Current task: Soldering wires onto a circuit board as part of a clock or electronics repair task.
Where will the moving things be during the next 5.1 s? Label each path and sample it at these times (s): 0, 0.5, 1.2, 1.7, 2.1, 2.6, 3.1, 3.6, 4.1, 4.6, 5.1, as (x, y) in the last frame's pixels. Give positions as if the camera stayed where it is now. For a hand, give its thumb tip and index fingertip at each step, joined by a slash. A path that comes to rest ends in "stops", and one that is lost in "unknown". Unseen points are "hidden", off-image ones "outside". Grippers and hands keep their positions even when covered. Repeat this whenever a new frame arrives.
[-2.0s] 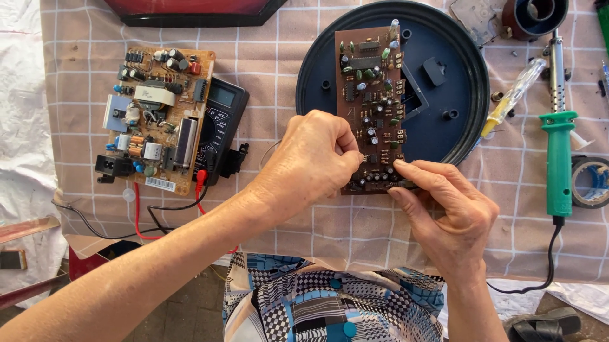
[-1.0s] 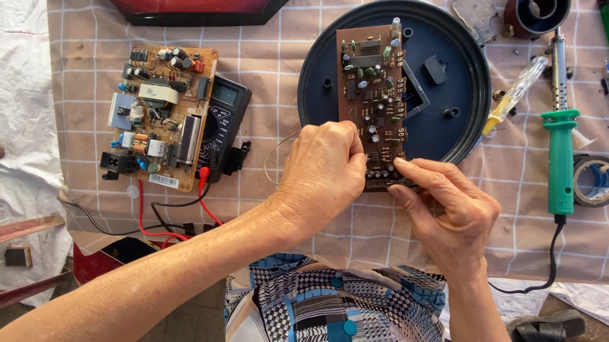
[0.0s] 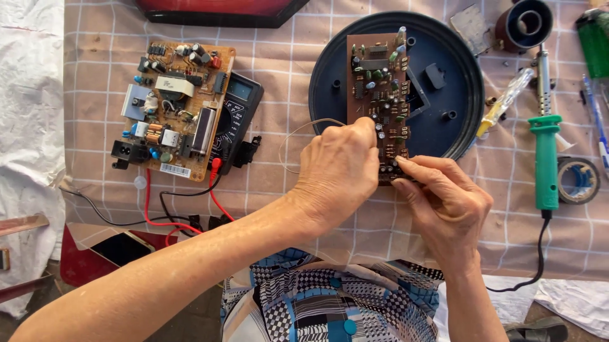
green-handled soldering iron: (545, 128) (545, 128) (545, 128) (545, 128) (540, 125) outside (580, 193) (562, 212) (540, 93) (517, 113) (519, 124)
thin looped pale wire: (301, 128) (304, 132) (302, 122) (306, 120) (295, 122) (296, 120) (311, 120) (311, 120) (302, 102) (307, 92) (304, 97)
left hand: (368, 149)/(363, 151) (363, 153)/(361, 152) (363, 152)/(360, 155) (361, 151)/(360, 156) (351, 161)/(353, 149) (353, 166)/(348, 152) (534, 225)/(523, 144) (497, 179)/(528, 188) (342, 157)/(343, 143) (352, 139)/(352, 134) (353, 138)/(352, 139)
right hand: (395, 177)/(401, 160) (395, 177)/(401, 159) (397, 176)/(403, 160) (445, 170)/(463, 148) (531, 173)/(559, 127) outside outside/(608, 250) (572, 278)/(600, 194) outside/(563, 72) (571, 104)/(541, 101) (564, 122)/(541, 112)

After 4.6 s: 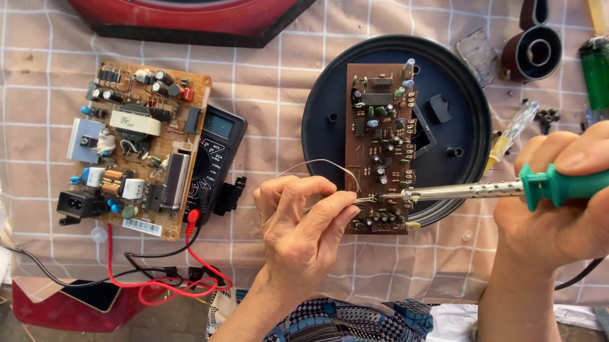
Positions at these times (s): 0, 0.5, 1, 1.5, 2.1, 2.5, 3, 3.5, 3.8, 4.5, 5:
green-handled soldering iron: (540, 187) (533, 186) (531, 200) (453, 193) (353, 132) (289, 192) (344, 157) (341, 151) (336, 146) (325, 147) (332, 144)
thin looped pale wire: (304, 163) (299, 166) (296, 168) (285, 175) (282, 182) (293, 186) (303, 183) stops
left hand: (354, 205)/(353, 196) (354, 201)/(353, 201) (356, 200)/(352, 199) (352, 200)/(345, 204) (351, 205)/(342, 206) (358, 211)/(351, 207) stops
right hand: (608, 192)/(562, 169) (586, 194)/(555, 172) (591, 243)/(547, 188) (499, 204)/(474, 164) (325, 167)/(355, 148) (264, 216)/(350, 185) (301, 187)/(361, 172) (299, 184)/(363, 174) (297, 180)/(356, 172) (293, 168)/(343, 163) (296, 175)/(343, 167)

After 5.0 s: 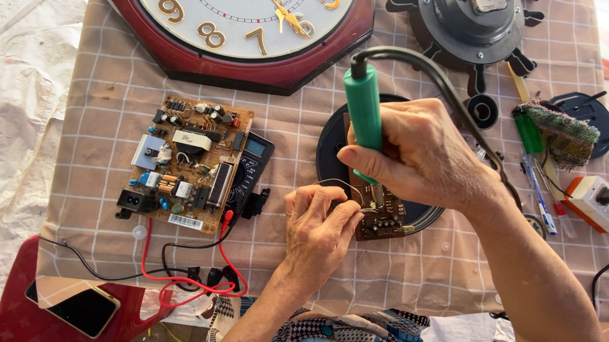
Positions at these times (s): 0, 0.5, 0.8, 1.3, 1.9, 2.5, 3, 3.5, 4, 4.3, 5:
green-handled soldering iron: (366, 131) (357, 137) (349, 141) (347, 143) (346, 140) (374, 120) (370, 122) (364, 126) (364, 121) (358, 125) (381, 112)
right hand: (340, 154)/(363, 159) (332, 161)/(362, 162) (324, 163)/(368, 163) (319, 167)/(354, 162) (317, 169)/(363, 154) (345, 142)/(370, 141) (341, 145)/(364, 142) (335, 147)/(367, 151) (337, 145)/(365, 145) (326, 151)/(366, 145) (347, 134)/(371, 134)

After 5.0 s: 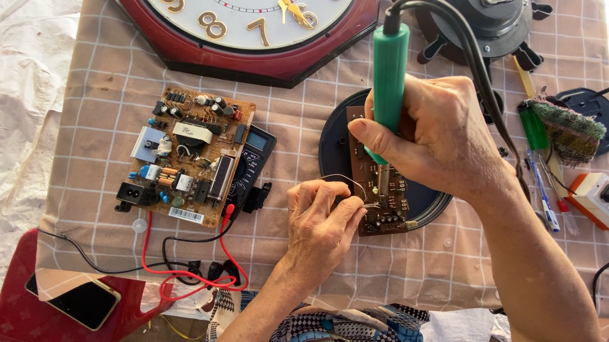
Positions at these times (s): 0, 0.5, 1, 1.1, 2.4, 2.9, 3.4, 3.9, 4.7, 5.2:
green-handled soldering iron: (387, 105) (374, 114) (369, 119) (369, 120) (359, 127) (356, 124) (378, 109) (372, 113) (372, 117) (368, 119)
right hand: (352, 127)/(376, 127) (343, 135)/(365, 132) (338, 141)/(368, 145) (337, 143)/(368, 147) (330, 154)/(367, 147) (321, 160)/(368, 144) (345, 137)/(363, 130) (341, 137)/(362, 131) (345, 139)/(361, 135) (341, 140)/(359, 135)

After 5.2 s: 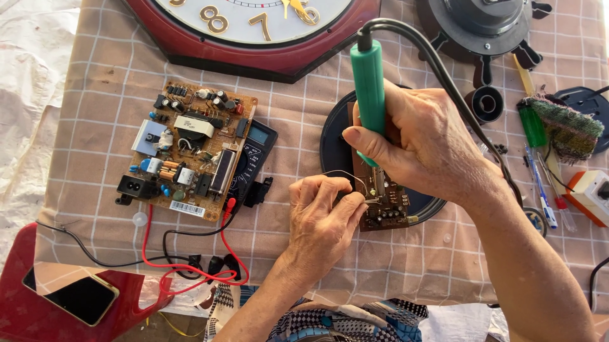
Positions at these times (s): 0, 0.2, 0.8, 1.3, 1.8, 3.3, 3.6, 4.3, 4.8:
green-handled soldering iron: (371, 111) (379, 108) (372, 112) (365, 116) (386, 97) (364, 112) (366, 112) (384, 105) (382, 105)
right hand: (343, 132)/(361, 128) (350, 131)/(367, 124) (342, 135)/(365, 132) (333, 143)/(370, 134) (351, 118)/(375, 119) (338, 139)/(355, 131) (336, 139)/(358, 125) (356, 128)/(368, 124) (353, 128)/(366, 123)

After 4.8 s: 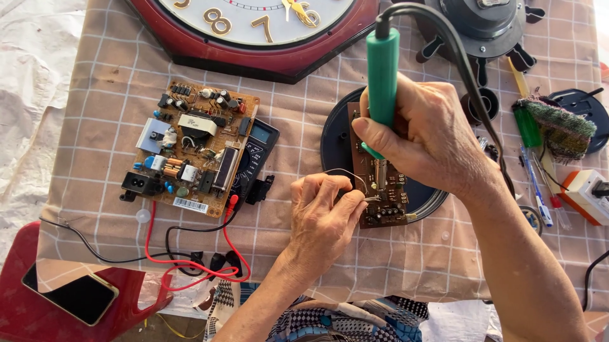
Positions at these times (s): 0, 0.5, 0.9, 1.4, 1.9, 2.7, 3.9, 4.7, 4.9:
green-handled soldering iron: (382, 102) (385, 100) (376, 107) (371, 112) (375, 110) (385, 102) (387, 104) (376, 113) (374, 114)
right hand: (354, 124)/(367, 120) (355, 122)/(369, 119) (350, 128)/(365, 122) (347, 131)/(363, 127) (344, 135)/(366, 130) (353, 122)/(370, 121) (364, 130)/(374, 126) (354, 136)/(366, 131) (352, 136)/(366, 132)

